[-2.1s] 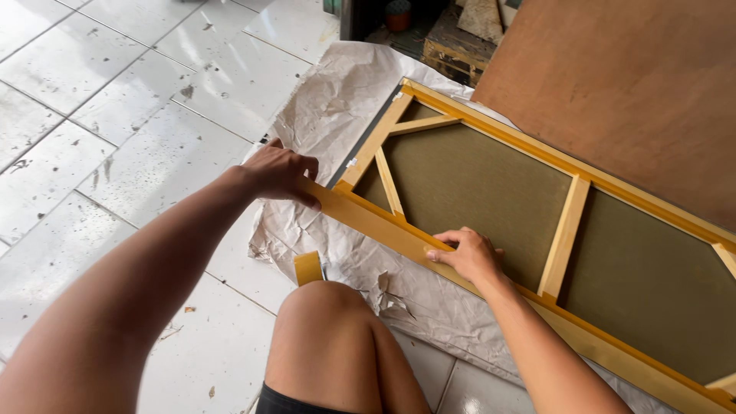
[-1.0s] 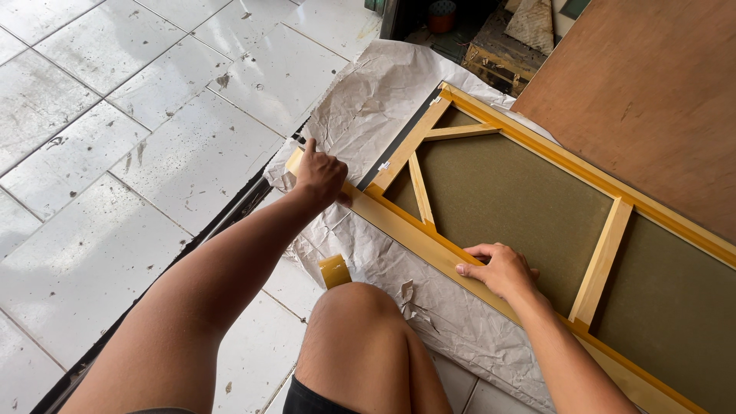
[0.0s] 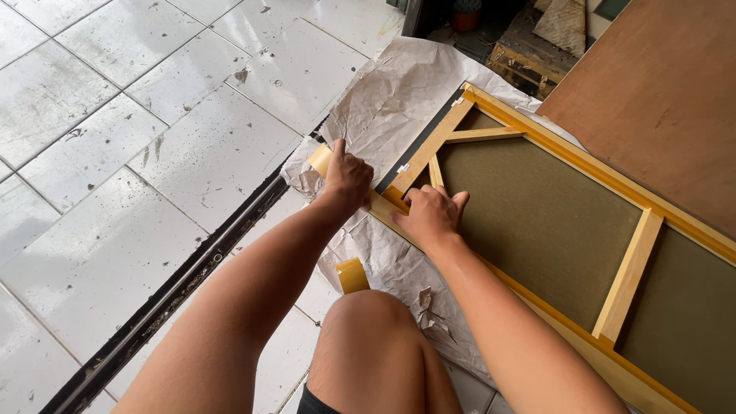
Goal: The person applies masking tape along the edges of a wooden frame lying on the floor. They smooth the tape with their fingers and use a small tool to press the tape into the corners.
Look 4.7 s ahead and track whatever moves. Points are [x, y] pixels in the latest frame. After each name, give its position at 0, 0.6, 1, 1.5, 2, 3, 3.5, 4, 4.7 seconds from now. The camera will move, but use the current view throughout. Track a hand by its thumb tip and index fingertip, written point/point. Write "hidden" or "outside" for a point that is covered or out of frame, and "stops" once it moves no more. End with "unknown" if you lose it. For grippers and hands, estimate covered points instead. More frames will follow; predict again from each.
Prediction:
beige masking tape roll with pink core: [323, 161] [323, 161] [324, 161] [324, 160] [325, 160] [338, 170] [338, 170] [330, 164] [325, 174]
small white-ended blade tool: hidden hidden hidden hidden hidden hidden [545, 373] [405, 231] [376, 199]
left hand: [370, 211]/[357, 181] [370, 210]/[356, 181] [372, 217]/[357, 178] [372, 217]/[357, 178] [371, 214]/[356, 172] outside/[558, 404] [493, 298]/[479, 265] [353, 188]/[313, 149] [355, 192]/[306, 160]
right hand: [392, 211]/[406, 204] [374, 201]/[400, 197] [403, 227]/[420, 218] [386, 222]/[413, 209] [442, 275]/[457, 235] outside [540, 383]/[544, 379] [400, 239]/[400, 238] [376, 204]/[371, 221]

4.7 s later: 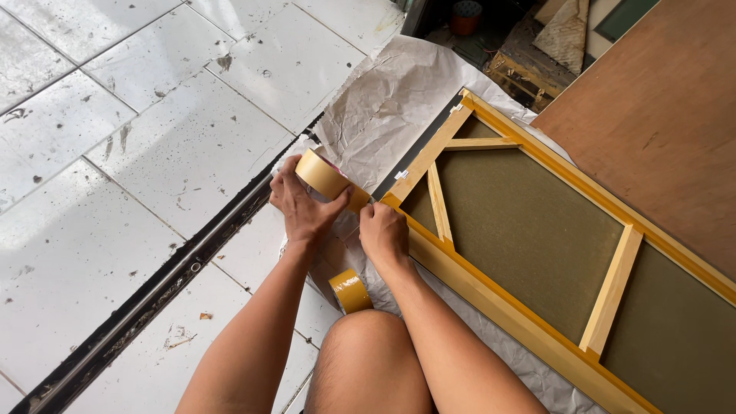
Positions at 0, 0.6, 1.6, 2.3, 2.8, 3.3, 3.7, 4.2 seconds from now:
beige masking tape roll with pink core: [321, 174] [324, 176] [311, 173] [342, 183] [306, 214] [318, 214] [319, 202] [350, 179]
small white-ended blade tool: [371, 201] [374, 199] [359, 237] [507, 322] [525, 336] [387, 239] [374, 227] [388, 251]
left hand: [353, 194]/[300, 158] [353, 193]/[302, 160] [341, 184]/[287, 167] [408, 235]/[384, 193] [359, 219]/[352, 212] [350, 231]/[334, 231] [347, 181]/[334, 193] [381, 168]/[371, 169]
right hand: [371, 207]/[364, 224] [373, 205]/[370, 218] [359, 242]/[355, 257] [503, 332]/[491, 340] [521, 344]/[508, 350] [378, 258]/[377, 269] [378, 247]/[372, 225] [387, 256]/[384, 266]

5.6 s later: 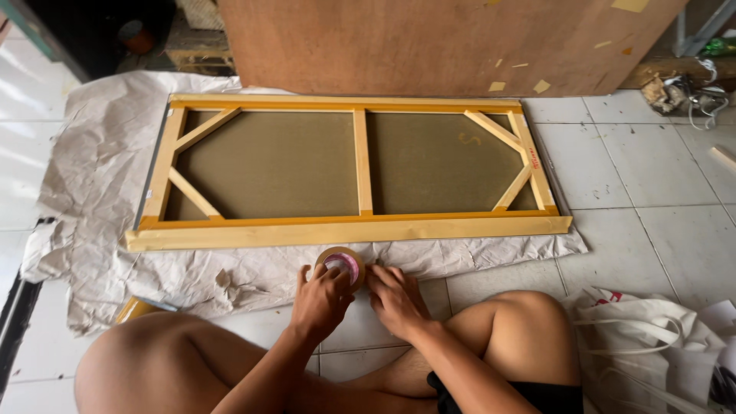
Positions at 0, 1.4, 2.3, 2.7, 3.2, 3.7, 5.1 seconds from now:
small white-ended blade tool: hidden hidden hidden hidden [464, 250] hidden [262, 227]
left hand: [349, 299]/[347, 287] [396, 277]/[385, 232] [501, 266]/[490, 220] [503, 262]/[490, 220] [390, 259]/[389, 236] [209, 231]/[207, 229] [120, 226]/[114, 216]
right hand: [374, 294]/[362, 276] [409, 226]/[411, 227] [566, 243]/[557, 217] [532, 241]/[533, 217] [463, 253]/[456, 248] [271, 266]/[263, 262] [296, 239]/[266, 232]

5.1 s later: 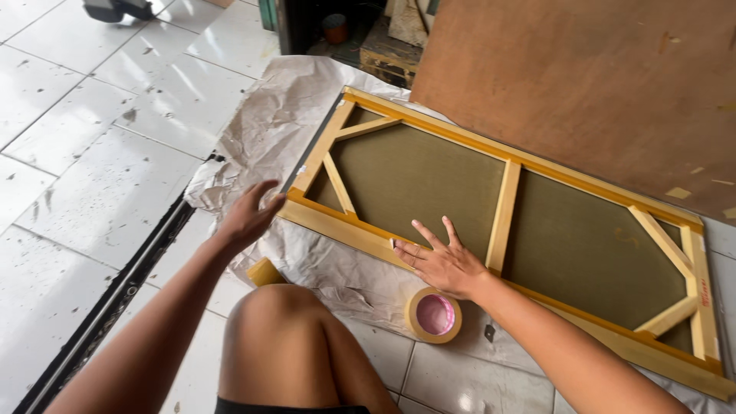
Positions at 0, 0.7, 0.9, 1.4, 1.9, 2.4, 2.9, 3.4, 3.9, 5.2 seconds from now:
small white-ended blade tool: [393, 244] [276, 197] [272, 198] [271, 209] [299, 223] [393, 257] [455, 280] [564, 327] [609, 347] [545, 322]
left hand: [286, 194]/[279, 180] [263, 241]/[263, 213] [261, 242]/[262, 213] [262, 243]/[262, 215] [263, 241]/[263, 212] [264, 242]/[267, 216] [405, 246]/[403, 222] [454, 311]/[453, 272] [454, 312]/[451, 274] [503, 359]/[526, 304]
right hand: [421, 269]/[395, 250] [286, 232]/[274, 204] [286, 228]/[271, 202] [290, 223]/[276, 213] [329, 240]/[300, 224] [409, 272]/[393, 266] [471, 302]/[453, 287] [552, 342]/[541, 328] [607, 367]/[600, 360] [536, 354]/[539, 326]

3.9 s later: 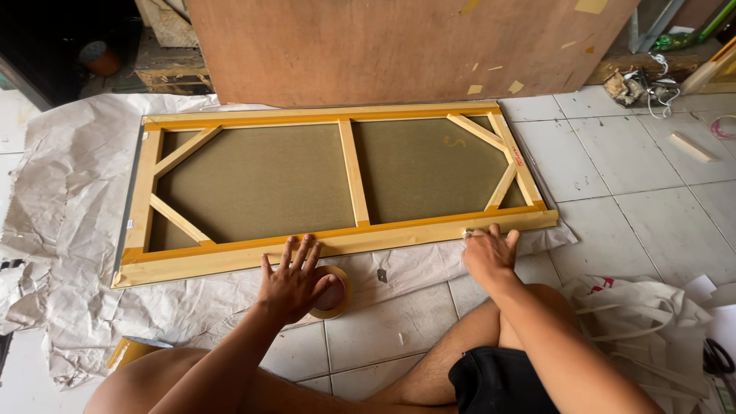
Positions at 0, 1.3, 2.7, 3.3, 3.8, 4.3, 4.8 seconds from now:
small white-ended blade tool: [468, 233] [412, 242] [537, 210] [558, 225] [551, 234] [556, 228] [561, 223]
left hand: [334, 279]/[319, 248] [394, 291]/[391, 237] [503, 262]/[490, 220] [502, 265]/[500, 215] stops
right hand: [471, 250]/[468, 246] [416, 272]/[411, 248] [531, 248]/[526, 216] [555, 236]/[560, 207] [548, 243]/[557, 221] [548, 230]/[559, 207] [560, 226]/[564, 222]

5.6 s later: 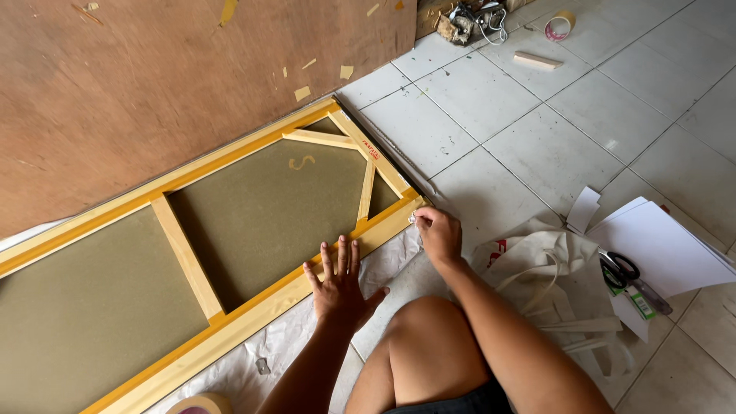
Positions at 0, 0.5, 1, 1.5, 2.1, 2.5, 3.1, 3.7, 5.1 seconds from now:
small white-ended blade tool: [414, 217] [414, 224] [404, 229] [261, 328] [231, 350] [299, 304] outside outside outside
left hand: [386, 296]/[355, 245] [385, 299]/[355, 246] [343, 315]/[323, 268] [257, 375]/[210, 335] [246, 408]/[213, 365] outside outside outside outside
right hand: [418, 218]/[414, 215] [420, 221]/[414, 220] [413, 231]/[402, 230] [284, 335]/[260, 329] [250, 365]/[233, 354] [318, 314]/[301, 305] outside outside outside

